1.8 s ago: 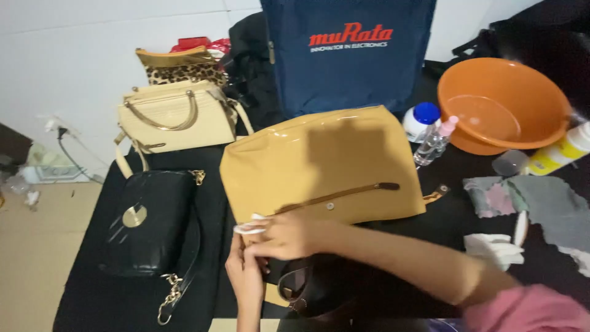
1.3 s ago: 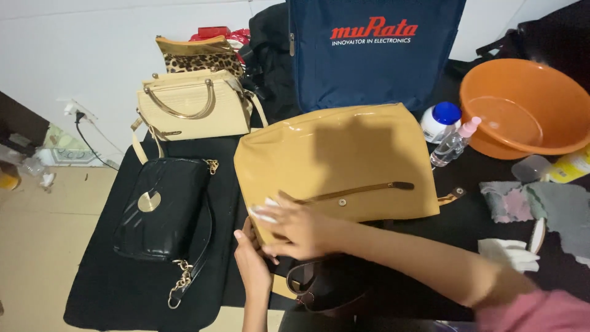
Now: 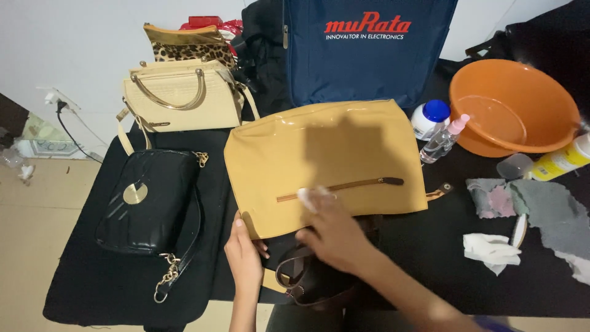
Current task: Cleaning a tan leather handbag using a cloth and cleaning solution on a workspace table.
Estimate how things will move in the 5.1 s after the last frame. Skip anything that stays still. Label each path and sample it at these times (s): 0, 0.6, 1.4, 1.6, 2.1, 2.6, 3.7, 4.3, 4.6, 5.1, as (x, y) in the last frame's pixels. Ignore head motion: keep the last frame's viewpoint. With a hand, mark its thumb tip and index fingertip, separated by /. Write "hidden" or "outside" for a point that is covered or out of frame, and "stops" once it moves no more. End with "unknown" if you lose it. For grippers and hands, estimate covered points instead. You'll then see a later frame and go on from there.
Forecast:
white wipe: (311, 196) (434, 182) (433, 181) (420, 165) (415, 164) (336, 127) (374, 189) (568, 134) (544, 108) (518, 119)
left hand: (238, 223)/(245, 207) (249, 223)/(245, 207) (247, 220)/(243, 205) (247, 220)/(243, 206) (247, 221)/(242, 206) (261, 219)/(243, 204) (260, 220)/(250, 210) (242, 220)/(239, 210) stops
right hand: (297, 234)/(300, 202) (414, 200)/(421, 175) (418, 198)/(425, 174) (403, 192)/(407, 158) (394, 184)/(403, 158) (326, 155)/(315, 134) (373, 203)/(365, 197) outside/(588, 106) (566, 113)/(567, 102) (539, 107)/(535, 98)

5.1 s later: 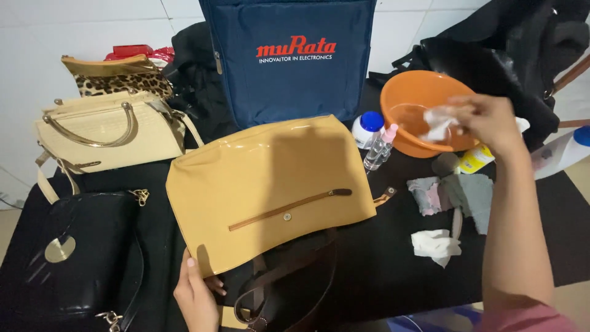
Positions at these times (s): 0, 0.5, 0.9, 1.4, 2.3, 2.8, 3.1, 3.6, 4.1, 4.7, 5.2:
white wipe: (440, 123) (444, 131) (429, 127) (434, 130) (444, 136) (439, 153) stops
small grey and pink cloth: (428, 196) (428, 196) (428, 196) (428, 196) (428, 196) (428, 196) (428, 196) (425, 194) (342, 174) (219, 240) (226, 239)
left hand: (188, 259)/(193, 242) (186, 261)/(191, 244) (184, 262)/(193, 244) (183, 263)/(192, 242) (185, 262)/(194, 243) (184, 263)/(196, 243) (185, 263)/(196, 243) (186, 263)/(195, 243) (187, 265)/(195, 246) (166, 268)/(190, 244) (205, 257)/(193, 252)
right hand: (453, 111)/(449, 103) (458, 115)/(455, 115) (437, 115)/(438, 113) (427, 134)/(423, 133) (458, 132)/(464, 132) (486, 177)/(486, 162) (453, 197)/(457, 176) (418, 201)/(423, 199) (347, 200)/(348, 183) (203, 287)/(200, 247) (218, 282)/(218, 245)

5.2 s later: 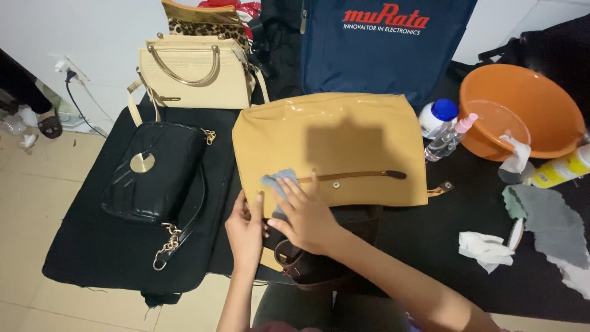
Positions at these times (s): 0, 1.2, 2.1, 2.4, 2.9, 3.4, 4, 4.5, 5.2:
small grey and pink cloth: (280, 186) (395, 180) (411, 155) (403, 174) (292, 150) (279, 151) (278, 133) (272, 178) (304, 178)
left hand: (259, 196)/(247, 192) (262, 200)/(252, 185) (263, 201)/(253, 185) (262, 200)/(250, 183) (235, 202)/(247, 192) (227, 204)/(246, 192) stops
right hand: (267, 221)/(271, 191) (383, 211)/(386, 180) (385, 173)/(400, 151) (389, 196)/(391, 172) (276, 180)/(277, 170) (261, 182)/(267, 155) (275, 161)/(266, 132) (287, 198)/(263, 183) (304, 212)/(303, 193)

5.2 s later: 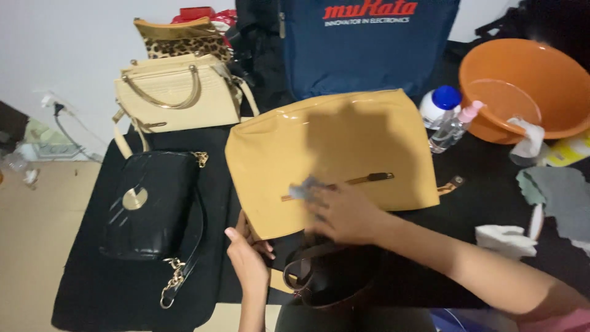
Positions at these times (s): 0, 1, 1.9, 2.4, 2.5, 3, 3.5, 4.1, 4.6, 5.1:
small grey and pink cloth: (305, 190) (367, 125) (244, 192) (262, 170) (249, 188) (235, 190) (265, 147) (313, 191) (305, 198) (271, 222)
right hand: (309, 227)/(306, 205) (322, 159)/(348, 142) (242, 235)/(231, 197) (258, 208)/(258, 180) (246, 228)/(234, 191) (240, 217)/(218, 193) (245, 177)/(262, 170) (320, 211)/(317, 207) (303, 236)/(302, 217) (266, 264)/(261, 234)

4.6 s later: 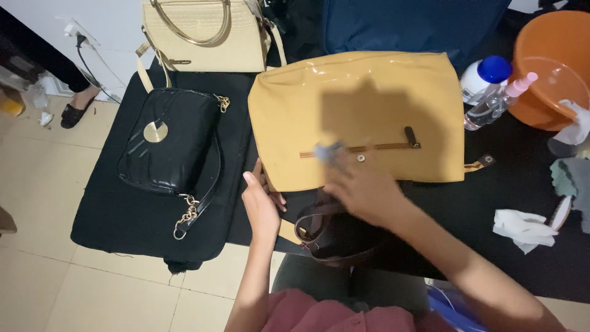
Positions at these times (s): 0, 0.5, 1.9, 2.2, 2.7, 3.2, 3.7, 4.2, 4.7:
small grey and pink cloth: (328, 152) (291, 170) (304, 157) (422, 132) (412, 158) (441, 146) (456, 152) (440, 165) (378, 171)
left hand: (245, 176)/(263, 163) (247, 173)/(264, 159) (248, 172)/(265, 155) (273, 168)/(264, 156) (289, 166)/(265, 152) (288, 167)/(268, 153) (286, 166)/(267, 151) (287, 169)/(268, 151) (287, 167)/(263, 159)
right hand: (321, 189)/(321, 173) (282, 208)/(280, 180) (294, 192)/(296, 172) (393, 163)/(409, 128) (394, 193)/(396, 157) (405, 170)/(423, 143) (417, 163)/(430, 170) (403, 185)/(421, 158) (369, 210)/(362, 186)

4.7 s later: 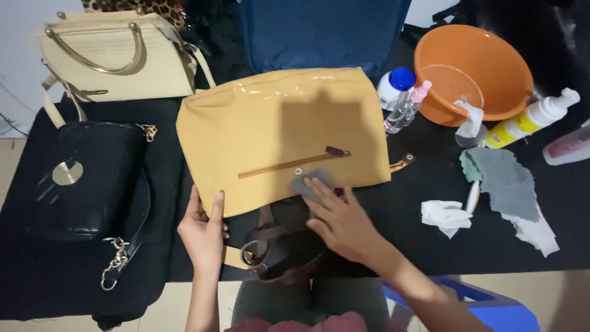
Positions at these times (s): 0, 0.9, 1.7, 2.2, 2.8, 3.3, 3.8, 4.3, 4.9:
small grey and pink cloth: (312, 184) (290, 136) (276, 114) (206, 96) (213, 115) (290, 90) (304, 72) (215, 97) (202, 185)
left hand: (219, 192)/(195, 186) (179, 206)/(199, 191) (209, 194)/(194, 181) (213, 196)/(194, 180) (212, 198)/(193, 184) (212, 199)/(193, 182) (216, 199)/(194, 183) (214, 198)/(193, 185) (177, 205)/(212, 194)
right hand: (308, 223)/(300, 199) (275, 160)/(279, 145) (265, 141)/(265, 111) (170, 136)/(187, 95) (217, 138)/(206, 121) (290, 120)/(282, 107) (252, 89)/(293, 64) (181, 127)/(198, 90) (206, 224)/(185, 187)

